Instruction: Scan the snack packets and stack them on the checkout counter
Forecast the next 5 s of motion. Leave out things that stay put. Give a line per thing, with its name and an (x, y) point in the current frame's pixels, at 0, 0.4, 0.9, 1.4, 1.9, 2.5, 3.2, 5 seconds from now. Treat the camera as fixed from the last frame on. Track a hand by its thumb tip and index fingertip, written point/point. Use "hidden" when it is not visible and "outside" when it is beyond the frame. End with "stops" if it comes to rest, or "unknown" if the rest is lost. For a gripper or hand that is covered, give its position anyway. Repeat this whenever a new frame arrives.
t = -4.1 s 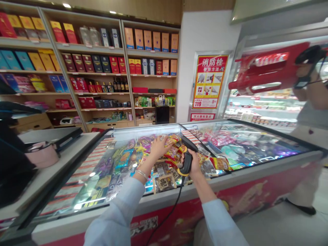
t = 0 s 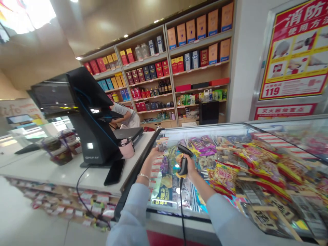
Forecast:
black and yellow barcode scanner: (184, 161) (189, 169) (186, 178) (186, 181) (186, 180) (186, 181) (186, 181) hidden
clear tan-edged snack packet: (162, 144) (158, 153) (148, 153) (149, 155) (148, 156) (150, 155) (149, 156) (232, 135)
left hand: (166, 153)/(165, 148) (162, 155)/(161, 152) (149, 155)/(146, 152) (148, 156)/(147, 153) (149, 156)/(147, 153) (150, 156)/(147, 153) (149, 157)/(147, 154) (235, 132)/(232, 130)
right hand: (183, 153)/(183, 158) (184, 159)/(184, 162) (179, 169)/(181, 174) (177, 174)/(180, 178) stops

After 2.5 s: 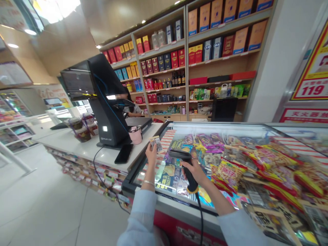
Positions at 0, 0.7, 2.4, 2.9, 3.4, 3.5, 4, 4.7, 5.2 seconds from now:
black and yellow barcode scanner: (187, 170) (187, 170) hidden outside outside outside outside outside outside
clear tan-edged snack packet: (156, 143) (156, 144) (245, 133) hidden hidden hidden hidden hidden hidden
yellow and red snack packet: hidden hidden (261, 155) (261, 155) (261, 155) (261, 155) (261, 155) (265, 154) (248, 137)
left hand: (156, 144)/(154, 141) (155, 144)/(154, 142) (250, 131)/(246, 128) (250, 143)/(245, 143) (251, 141)/(245, 142) (252, 144)/(247, 145) (251, 139)/(254, 138) (268, 165)/(265, 144) (247, 137)/(245, 133)

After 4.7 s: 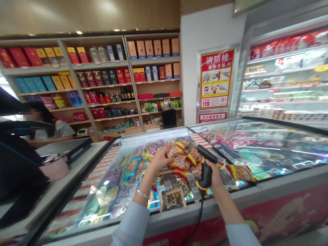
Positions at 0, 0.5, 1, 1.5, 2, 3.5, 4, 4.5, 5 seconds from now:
black and yellow barcode scanner: (206, 169) (198, 171) (188, 174) (186, 174) (187, 175) (159, 176) (109, 193) (101, 202) (98, 207)
yellow and red snack packet: (173, 150) (162, 141) (159, 143) (159, 143) (159, 143) (112, 156) (91, 176) (72, 195) (72, 196)
left hand: (173, 158)/(172, 143) (158, 142)/(160, 138) (163, 147)/(154, 136) (166, 148)/(152, 136) (167, 150)/(156, 137) (122, 161)/(111, 147) unknown
right hand: (204, 160)/(202, 161) (194, 160)/(193, 164) (183, 163)/(183, 172) (181, 163)/(181, 171) (179, 163)/(181, 170) (153, 165)/(155, 170) (105, 182)/(108, 188) (98, 191)/(98, 199) (95, 195)/(96, 202)

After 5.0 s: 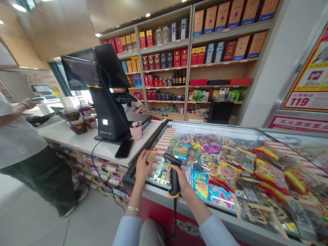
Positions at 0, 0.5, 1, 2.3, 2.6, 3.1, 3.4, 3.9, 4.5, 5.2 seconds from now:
black and yellow barcode scanner: (174, 176) (176, 176) (178, 176) outside (320, 210) (317, 209) (321, 212) (327, 223) (326, 225) outside
clear tan-edged snack packet: (241, 158) (241, 158) (241, 158) (243, 157) (242, 158) (246, 159) (239, 147) (238, 146) (239, 146) (245, 145)
left hand: (150, 159)/(150, 151) (151, 160)/(150, 153) (149, 157)/(148, 151) (234, 154)/(233, 147) (237, 154)/(233, 151) (247, 158)/(239, 156) (238, 149)/(231, 146) (237, 148)/(229, 145) (236, 148)/(229, 145) (241, 147)/(233, 143)
right hand: (172, 164)/(171, 170) (175, 165)/(173, 170) (176, 164)/(174, 169) outside/(310, 194) (321, 195)/(304, 195) (316, 193)/(302, 195) (318, 196)/(305, 199) (313, 203)/(305, 214) (308, 205)/(302, 216) outside

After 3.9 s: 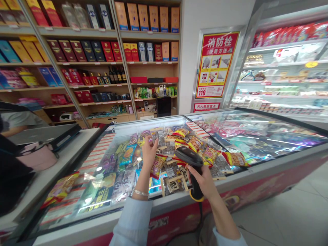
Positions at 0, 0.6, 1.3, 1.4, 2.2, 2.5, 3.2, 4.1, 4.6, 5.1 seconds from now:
black and yellow barcode scanner: (193, 174) (193, 175) (201, 169) (200, 168) (156, 172) (112, 185) (103, 191) (104, 202) (161, 182) (200, 171)
clear tan-edged snack packet: (157, 137) (157, 138) (158, 136) (156, 136) (100, 166) (54, 201) (52, 209) (51, 211) (48, 216) (48, 216)
left hand: (157, 140)/(153, 139) (157, 140)/(153, 139) (157, 138)/(153, 137) (156, 139)/(152, 137) (99, 169)/(95, 168) (45, 204)/(46, 201) (45, 211)/(45, 207) (32, 219)/(36, 211) (124, 176)/(127, 171) (155, 158)/(158, 155)
right hand: (187, 165)/(188, 172) (185, 168)/(187, 175) (195, 159)/(195, 167) (195, 159)/(195, 166) (151, 163)/(153, 166) (106, 175)/(110, 179) (97, 184)/(100, 186) (99, 190)/(100, 194) (157, 170)/(158, 174) (198, 162)/(195, 164)

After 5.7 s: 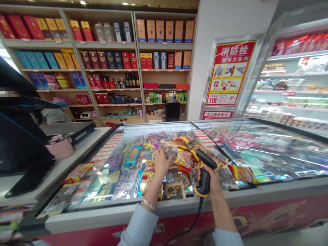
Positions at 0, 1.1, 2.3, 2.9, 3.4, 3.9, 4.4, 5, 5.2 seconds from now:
black and yellow barcode scanner: (204, 173) (204, 172) (200, 180) (184, 183) (116, 192) (100, 197) stops
clear tan-edged snack packet: (170, 151) (164, 134) (166, 136) (126, 148) (67, 180) (56, 196) hidden hidden hidden
left hand: (172, 154)/(167, 150) (166, 138)/(162, 133) (167, 139)/(164, 135) (128, 151)/(130, 145) (71, 179)/(76, 175) (65, 193)/(61, 189) (75, 187)/(71, 176) (73, 187)/(72, 178) (68, 190)/(71, 179)
right hand: (202, 164)/(201, 168) (202, 162)/(200, 165) (196, 170)/(193, 172) (179, 173)/(177, 171) (110, 183)/(113, 184) (94, 188)/(99, 190) stops

